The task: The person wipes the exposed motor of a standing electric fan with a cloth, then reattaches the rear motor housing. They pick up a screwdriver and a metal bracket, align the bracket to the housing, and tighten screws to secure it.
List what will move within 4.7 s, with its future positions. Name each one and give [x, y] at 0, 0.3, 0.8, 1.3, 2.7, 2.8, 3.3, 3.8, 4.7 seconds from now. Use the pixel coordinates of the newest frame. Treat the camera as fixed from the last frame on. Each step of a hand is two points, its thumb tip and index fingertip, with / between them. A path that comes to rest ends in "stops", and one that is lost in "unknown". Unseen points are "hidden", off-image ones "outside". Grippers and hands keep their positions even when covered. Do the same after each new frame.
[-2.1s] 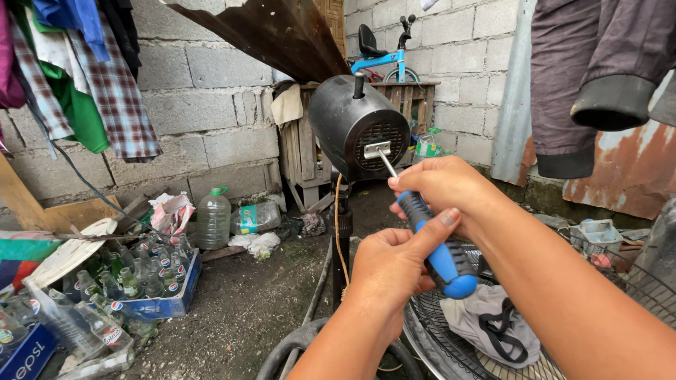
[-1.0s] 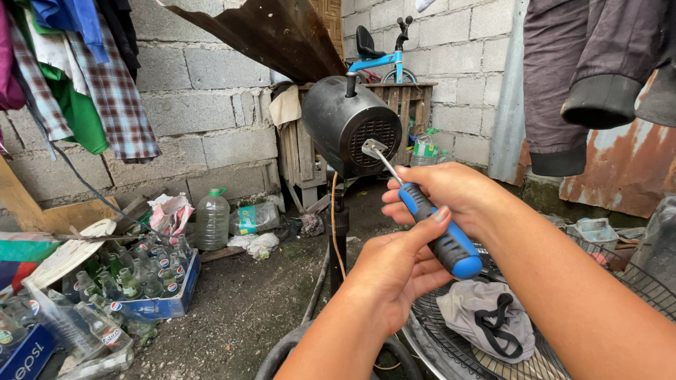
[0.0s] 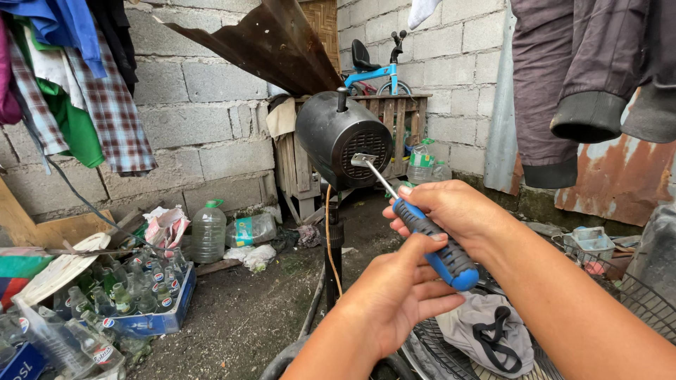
blue and black screwdriver: [416, 221] [431, 221] [428, 209] [429, 244] [413, 223] [418, 222] [421, 213] [420, 219] [408, 225]
left hand: [440, 232]/[449, 254] [462, 238]/[470, 250] [416, 242]/[425, 252] [370, 157]/[379, 166] [359, 159]/[369, 159] [360, 157]/[371, 160] [362, 158]/[371, 156] [365, 156]/[377, 159] [359, 157]/[364, 157]
right hand: [402, 187]/[394, 207] [408, 191]/[408, 207] [409, 215]/[406, 198] [408, 219]/[398, 217] [420, 202]/[398, 218] [423, 201]/[403, 218] [432, 186]/[404, 214] [435, 203]/[413, 218] [409, 205]/[396, 228]

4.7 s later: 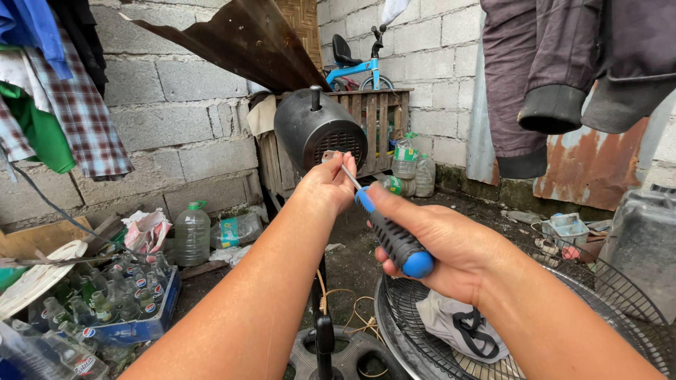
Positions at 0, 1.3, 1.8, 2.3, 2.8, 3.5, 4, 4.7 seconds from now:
blue and black screwdriver: [380, 220] [388, 223] [391, 222] [391, 220] [393, 217] [392, 223] [401, 217] [393, 212]
small metal bracket: [333, 157] [338, 168] [337, 168] [337, 163] [339, 162] [343, 167] [345, 162] [342, 160]
left hand: [336, 154]/[341, 155] [379, 192]/[390, 208] [379, 191]/[400, 209] [382, 194]/[403, 215] [389, 196]/[400, 214] [386, 184]/[398, 219] [308, 168]/[337, 206] [281, 141]/[347, 160]
right hand: [379, 200]/[370, 223] [398, 198]/[377, 223] [410, 210]/[389, 221] [406, 210]/[390, 231] [389, 235]/[401, 236] [405, 217]/[392, 241] [417, 209]/[404, 226] [399, 208]/[390, 217]

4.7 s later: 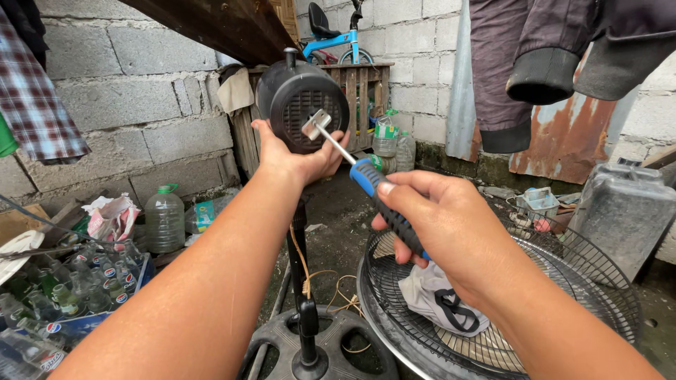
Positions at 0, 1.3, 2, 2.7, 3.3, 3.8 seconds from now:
blue and black screwdriver: [376, 188] [352, 143] [358, 129] [353, 131] [329, 139] [339, 144]
small metal bracket: [316, 125] [307, 107] [303, 103] [298, 101] stops
black standing fan with motor housing: [302, 108] [293, 101] [293, 99] [288, 95] stops
left hand: [250, 112]/[324, 134] [252, 114]/[319, 162] [248, 120]/[315, 149] [249, 124]/[313, 147] [263, 121]/[319, 147] [256, 120]/[318, 149]
right hand: [383, 183]/[372, 194] [360, 156]/[383, 153] [385, 83]/[358, 133] [367, 100]/[360, 143] [345, 121]/[324, 152] [366, 142]/[333, 165]

